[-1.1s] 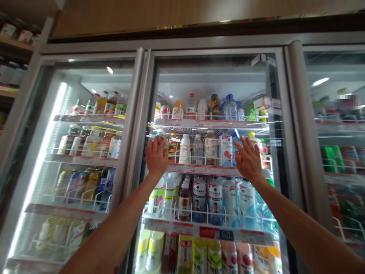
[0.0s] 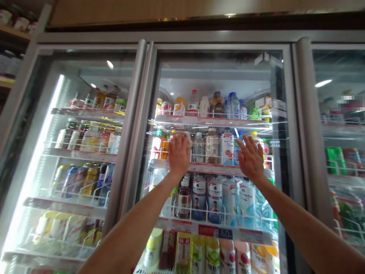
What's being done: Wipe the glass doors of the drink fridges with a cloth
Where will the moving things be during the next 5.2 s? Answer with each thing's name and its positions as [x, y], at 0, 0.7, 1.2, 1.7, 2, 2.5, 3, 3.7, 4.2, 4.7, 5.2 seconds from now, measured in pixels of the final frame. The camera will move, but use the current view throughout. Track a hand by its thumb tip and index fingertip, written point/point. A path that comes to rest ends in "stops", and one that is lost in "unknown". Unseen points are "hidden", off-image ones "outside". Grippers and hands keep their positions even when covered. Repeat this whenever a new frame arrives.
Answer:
small pale cleaning cloth: [183, 139] [181, 142] [170, 134] [164, 131] [202, 160] [188, 149] [187, 144] [179, 141] [198, 149] [193, 148] [208, 160]
left hand: [188, 150]/[187, 139] [184, 150]/[184, 140] [181, 143]/[179, 133] [177, 140]/[175, 130] [198, 167]/[205, 157] [194, 160]/[199, 151] [189, 154]/[191, 143] [184, 153]/[184, 142] [198, 161]/[202, 150] [192, 157]/[196, 147] [200, 163]/[206, 153]

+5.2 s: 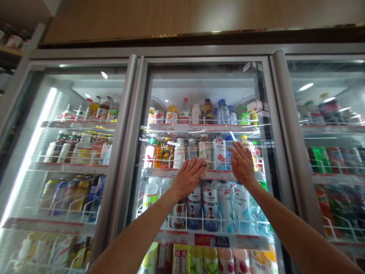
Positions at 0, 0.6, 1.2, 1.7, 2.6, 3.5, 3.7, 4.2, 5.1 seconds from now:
small pale cleaning cloth: [200, 167] [167, 147] [171, 146] [176, 145] [214, 144] [204, 141] [258, 139] [266, 145] [253, 140]
left hand: [192, 171]/[198, 160] [172, 157]/[174, 147] [179, 157]/[179, 146] [178, 149]/[175, 139] [176, 160]/[171, 145] stops
right hand: [232, 156]/[227, 148] [232, 156]/[228, 149] [232, 156]/[228, 149] [232, 156]/[228, 149] [216, 155]/[212, 148] [207, 155]/[201, 143] [239, 149]/[240, 135] [244, 155]/[247, 142] [244, 150]/[245, 138]

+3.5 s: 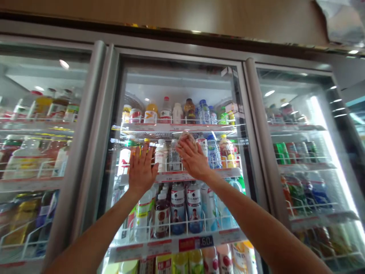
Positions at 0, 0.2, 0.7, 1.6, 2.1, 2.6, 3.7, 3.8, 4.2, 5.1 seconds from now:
small pale cleaning cloth: [186, 142] [236, 138] [242, 144] [232, 139] [248, 164] [219, 144] [207, 161] [228, 155] [245, 161] [243, 162]
left hand: [157, 164]/[152, 148] [158, 164]/[152, 148] [157, 164]/[152, 149] [157, 164]/[152, 148] [158, 163]/[152, 148] [153, 185]/[149, 168] stops
right hand: [190, 155]/[183, 144] [220, 148]/[221, 135] [225, 154]/[226, 141] [224, 149]/[225, 137] [236, 179]/[238, 165] [205, 162]/[202, 149] [204, 179]/[198, 166] [211, 171]/[211, 157] [226, 173]/[227, 160] [224, 173]/[226, 159]

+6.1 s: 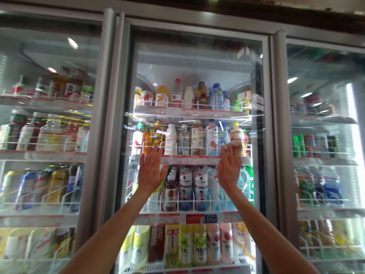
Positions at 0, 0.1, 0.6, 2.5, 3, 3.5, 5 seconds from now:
small pale cleaning cloth: [233, 148] [201, 157] [179, 163] [189, 147] [204, 151] [216, 144] [200, 157]
left hand: [165, 164]/[161, 149] [165, 164]/[161, 149] [165, 165]/[162, 151] [186, 160]/[178, 159] [198, 160]/[199, 148] [212, 152]/[212, 143] [201, 171]/[192, 151]
right hand: [220, 163]/[221, 150] [205, 171]/[199, 160] [188, 175]/[178, 165] unknown

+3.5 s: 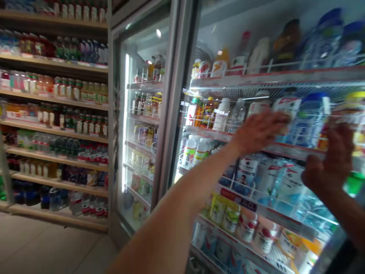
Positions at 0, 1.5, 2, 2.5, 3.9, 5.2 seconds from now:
small pale cleaning cloth: [279, 122] [249, 135] [298, 134] outside [264, 147] [285, 126]
left hand: [268, 131]/[274, 120] [247, 151]/[240, 126] [197, 153]/[201, 141] [203, 140]/[202, 126] [206, 149]/[204, 135] [205, 149]/[203, 136]
right hand: [313, 156]/[335, 128] [248, 149]/[248, 132] unknown

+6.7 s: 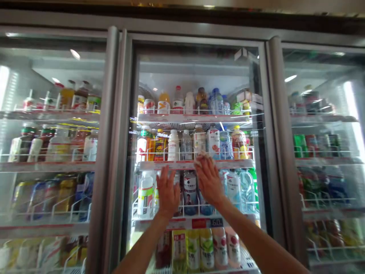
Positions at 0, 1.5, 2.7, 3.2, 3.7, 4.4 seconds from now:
small pale cleaning cloth: [202, 161] [211, 178] [152, 131] [160, 155] [176, 193] [171, 142]
left hand: [178, 182]/[177, 168] [202, 177]/[207, 162] [163, 142]/[160, 128] [163, 168]/[165, 154] [170, 200]/[180, 189] [179, 160]/[182, 146]
right hand: [202, 174]/[197, 161] [232, 172]/[232, 160] [231, 172]/[232, 160] [220, 159]/[220, 147] stops

